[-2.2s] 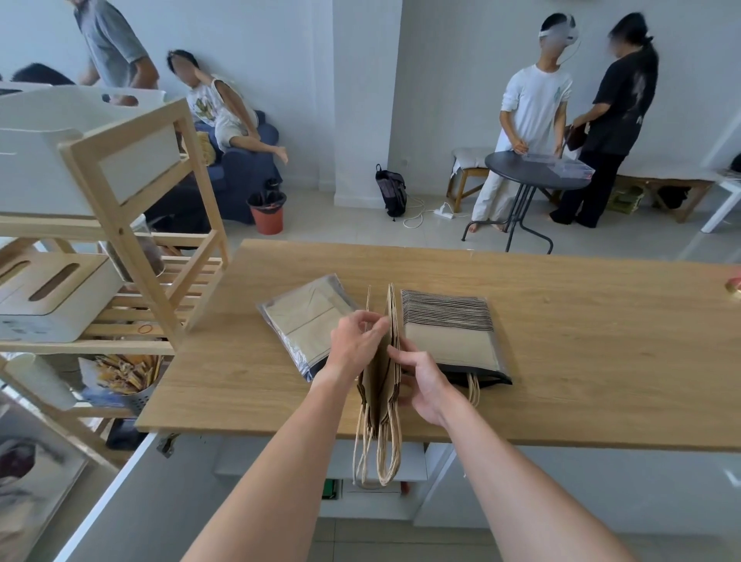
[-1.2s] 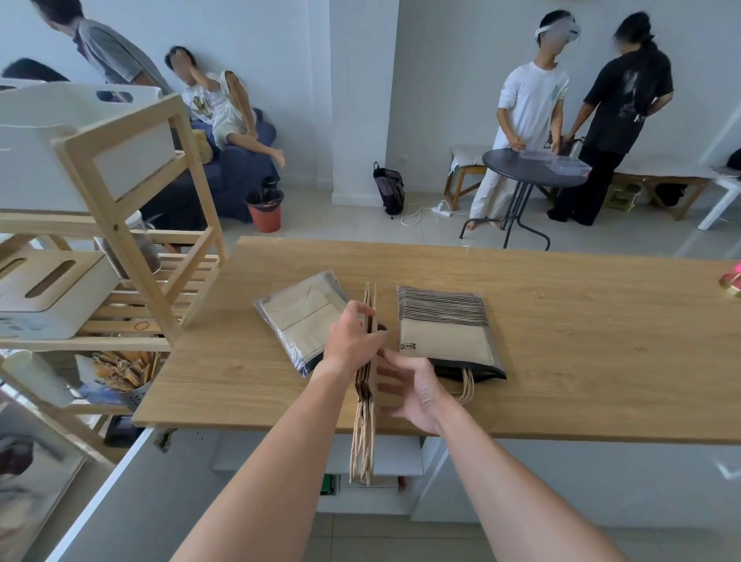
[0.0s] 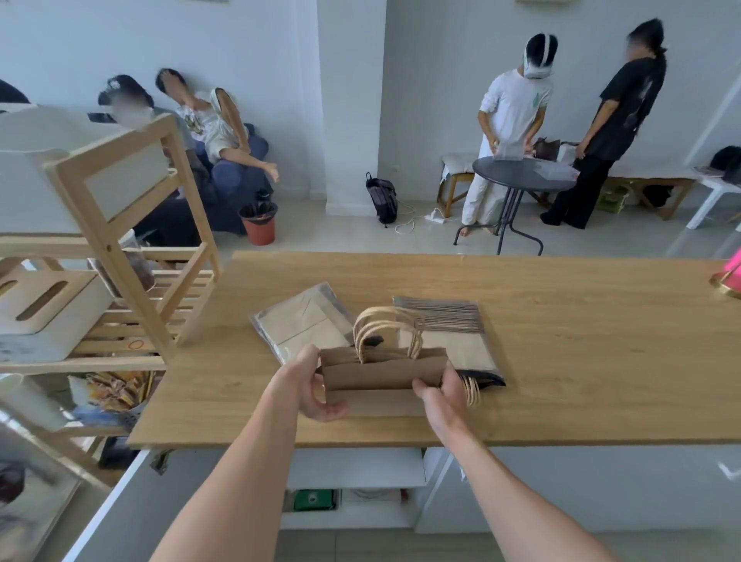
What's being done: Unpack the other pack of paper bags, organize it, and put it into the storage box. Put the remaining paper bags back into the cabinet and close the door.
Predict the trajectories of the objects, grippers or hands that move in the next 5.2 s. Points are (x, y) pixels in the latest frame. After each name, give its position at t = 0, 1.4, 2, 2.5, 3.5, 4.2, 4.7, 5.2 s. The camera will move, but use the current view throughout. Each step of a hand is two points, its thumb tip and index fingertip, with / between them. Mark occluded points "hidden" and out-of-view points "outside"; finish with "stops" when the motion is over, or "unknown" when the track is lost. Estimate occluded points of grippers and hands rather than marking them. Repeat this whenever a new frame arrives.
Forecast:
stack of brown paper bags: (383, 378) (272, 167) (20, 92) (50, 148) (83, 152) hidden hidden hidden
plastic pack of plain brown paper bags: (304, 326) (304, 326) (304, 326) (304, 326) (304, 326) (313, 345) (330, 363) (335, 479)
left hand: (330, 363)/(338, 383) (212, 159)/(215, 166) outside (21, 143)/(19, 140) (56, 100)/(62, 107) (259, 317)/(245, 332) (298, 361)/(307, 374) (296, 491)/(300, 509)
right hand: (413, 379)/(438, 358) (314, 171)/(305, 173) (79, 96)/(66, 89) (65, 150)/(79, 155) (118, 103)/(135, 111) (329, 310)/(342, 321) (354, 344)/(361, 368) (357, 475)/(388, 462)

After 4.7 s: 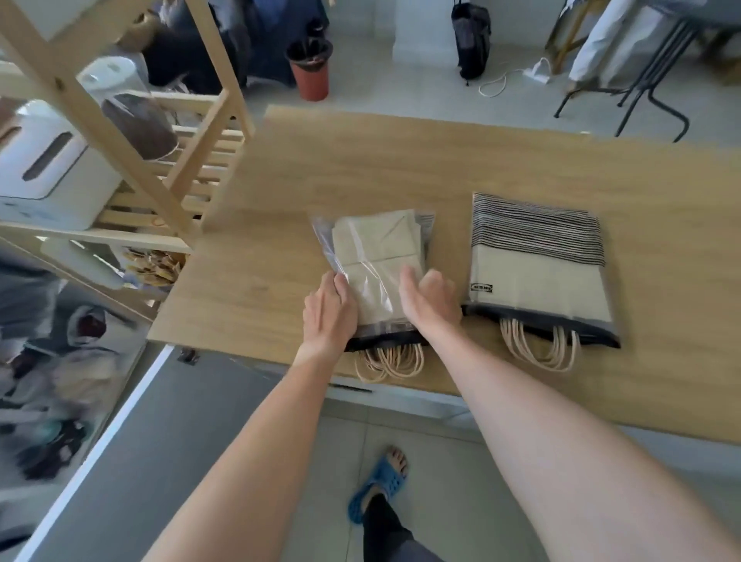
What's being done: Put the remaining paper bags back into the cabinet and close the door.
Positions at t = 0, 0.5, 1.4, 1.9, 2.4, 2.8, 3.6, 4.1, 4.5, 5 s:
plastic pack of plain brown paper bags: (377, 276) (371, 395) (324, 387) (319, 362) (324, 320) (318, 360) stops
plastic pack of striped paper bags: (538, 267) (538, 267) (538, 267) (538, 267) (538, 267) (538, 267) (538, 267) (535, 277) (507, 356) (442, 503)
left hand: (335, 277)/(346, 293) (319, 447)/(325, 456) (293, 384)/(302, 387) (282, 365)/(287, 361) (292, 335)/(292, 328) (287, 401)/(291, 405) (466, 308)/(473, 330) (493, 283)/(480, 295) (467, 366)/(433, 337) (388, 515)/(360, 471)
right hand: (412, 263)/(418, 294) (397, 446)/(437, 421) (348, 393)/(353, 393) (336, 371)/(347, 358) (335, 345)/(347, 330) (353, 404)/(364, 394) (603, 323)/(615, 311) (573, 300)/(599, 313) (543, 383)/(576, 394) (465, 533)/(494, 550)

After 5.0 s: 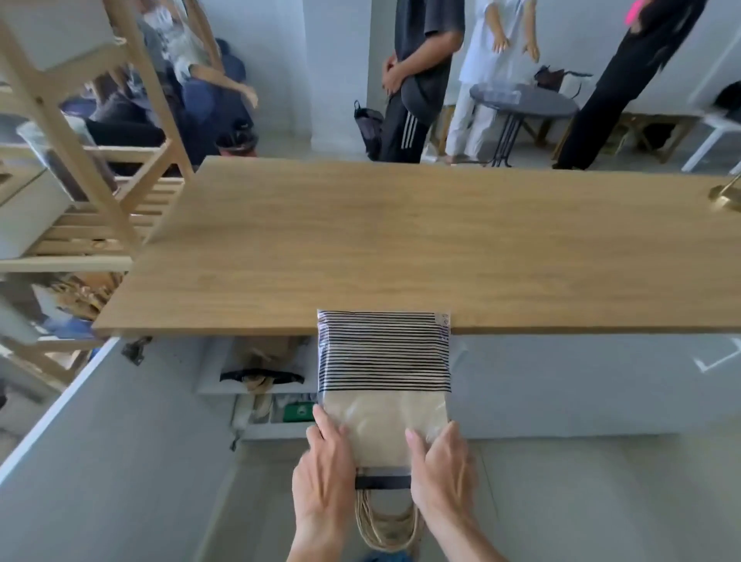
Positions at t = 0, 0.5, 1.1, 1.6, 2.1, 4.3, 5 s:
plastic pack of striped paper bags: (384, 396) (354, 435) (337, 343) (333, 342) (282, 370) hidden hidden
white cabinet door: (104, 481) (104, 481) (104, 481) (104, 481) (104, 481) (328, 394) (301, 346)
left hand: (342, 428)/(313, 400) (313, 461)/(307, 445) (311, 348)/(300, 341) (308, 343)/(299, 349) outside/(91, 553) (432, 411)/(439, 406) (422, 355)/(428, 344)
right hand: (409, 428)/(436, 440) (384, 452)/(409, 461) (356, 349)/(378, 346) (355, 352)/(379, 345) (170, 461)/(198, 427) (483, 369)/(488, 332) (466, 297)/(481, 295)

